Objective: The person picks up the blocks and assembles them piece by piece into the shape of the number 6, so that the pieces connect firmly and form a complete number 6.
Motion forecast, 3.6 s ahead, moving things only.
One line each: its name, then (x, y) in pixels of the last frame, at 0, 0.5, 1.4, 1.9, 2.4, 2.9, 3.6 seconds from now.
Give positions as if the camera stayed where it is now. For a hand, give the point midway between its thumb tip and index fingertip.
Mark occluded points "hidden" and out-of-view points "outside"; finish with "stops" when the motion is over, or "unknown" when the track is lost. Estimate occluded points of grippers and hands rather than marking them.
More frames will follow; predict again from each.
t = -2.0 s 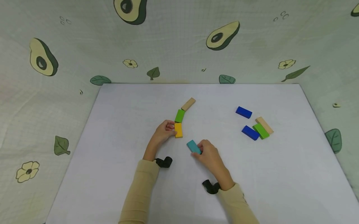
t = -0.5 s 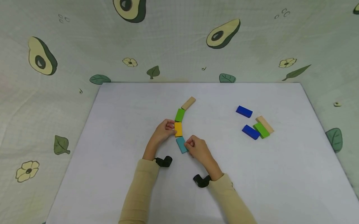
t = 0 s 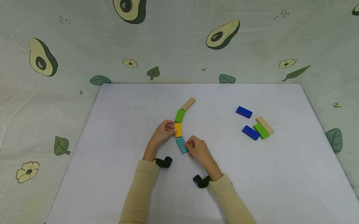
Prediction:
left hand: (176, 129) (176, 128) (174, 135) (176, 143) stops
right hand: (186, 147) (186, 147) (186, 146) (190, 147) (223, 135) (258, 133) (258, 136)

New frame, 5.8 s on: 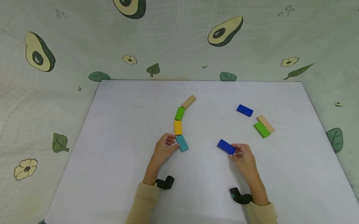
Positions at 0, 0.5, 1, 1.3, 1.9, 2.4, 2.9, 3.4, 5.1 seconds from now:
blue rectangular block: (227, 147) (213, 152) (202, 157) (199, 155) (197, 153) stops
right hand: (233, 152) (219, 156) (210, 156) (206, 154) (203, 151) (204, 151) (204, 151) (204, 150) (269, 129)

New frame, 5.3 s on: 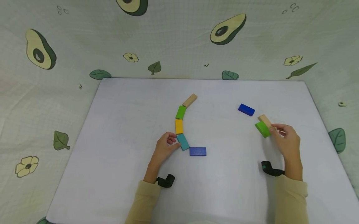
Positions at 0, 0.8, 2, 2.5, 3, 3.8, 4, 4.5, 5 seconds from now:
plain wooden block: (267, 123) (267, 123) (267, 123) (266, 124) (254, 124) (231, 134) (228, 135) (225, 138) (223, 139)
right hand: (277, 127) (276, 125) (276, 126) (275, 126) (263, 127) (237, 138) (234, 140) (229, 139) (226, 141)

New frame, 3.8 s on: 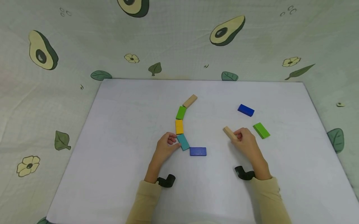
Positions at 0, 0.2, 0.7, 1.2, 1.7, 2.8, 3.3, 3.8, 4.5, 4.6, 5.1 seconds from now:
plain wooden block: (231, 134) (228, 135) (225, 137) (223, 139) (218, 143) (214, 145) stops
right hand: (237, 138) (234, 140) (229, 139) (226, 141) (220, 146) (215, 149) (215, 148) (215, 148) (239, 133) (243, 131) (265, 129)

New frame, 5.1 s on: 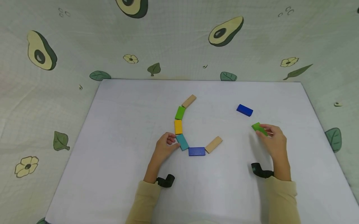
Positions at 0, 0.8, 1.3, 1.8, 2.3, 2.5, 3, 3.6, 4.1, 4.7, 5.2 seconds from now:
green rectangular block: (260, 129) (260, 130) (259, 130) (245, 131) (227, 133) (225, 133) (219, 130) (215, 128) (212, 127) stops
right hand: (263, 129) (266, 132) (265, 134) (250, 134) (233, 136) (229, 135) (224, 132) (219, 130) (216, 128) stops

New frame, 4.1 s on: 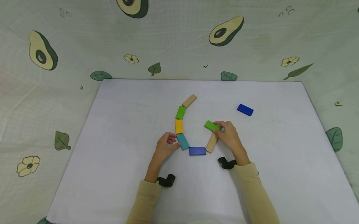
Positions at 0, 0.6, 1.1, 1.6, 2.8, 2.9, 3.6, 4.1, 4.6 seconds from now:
right hand: (217, 127) (215, 128) (215, 129) (216, 128) (214, 127) (215, 127) (245, 111) (253, 110) (253, 111)

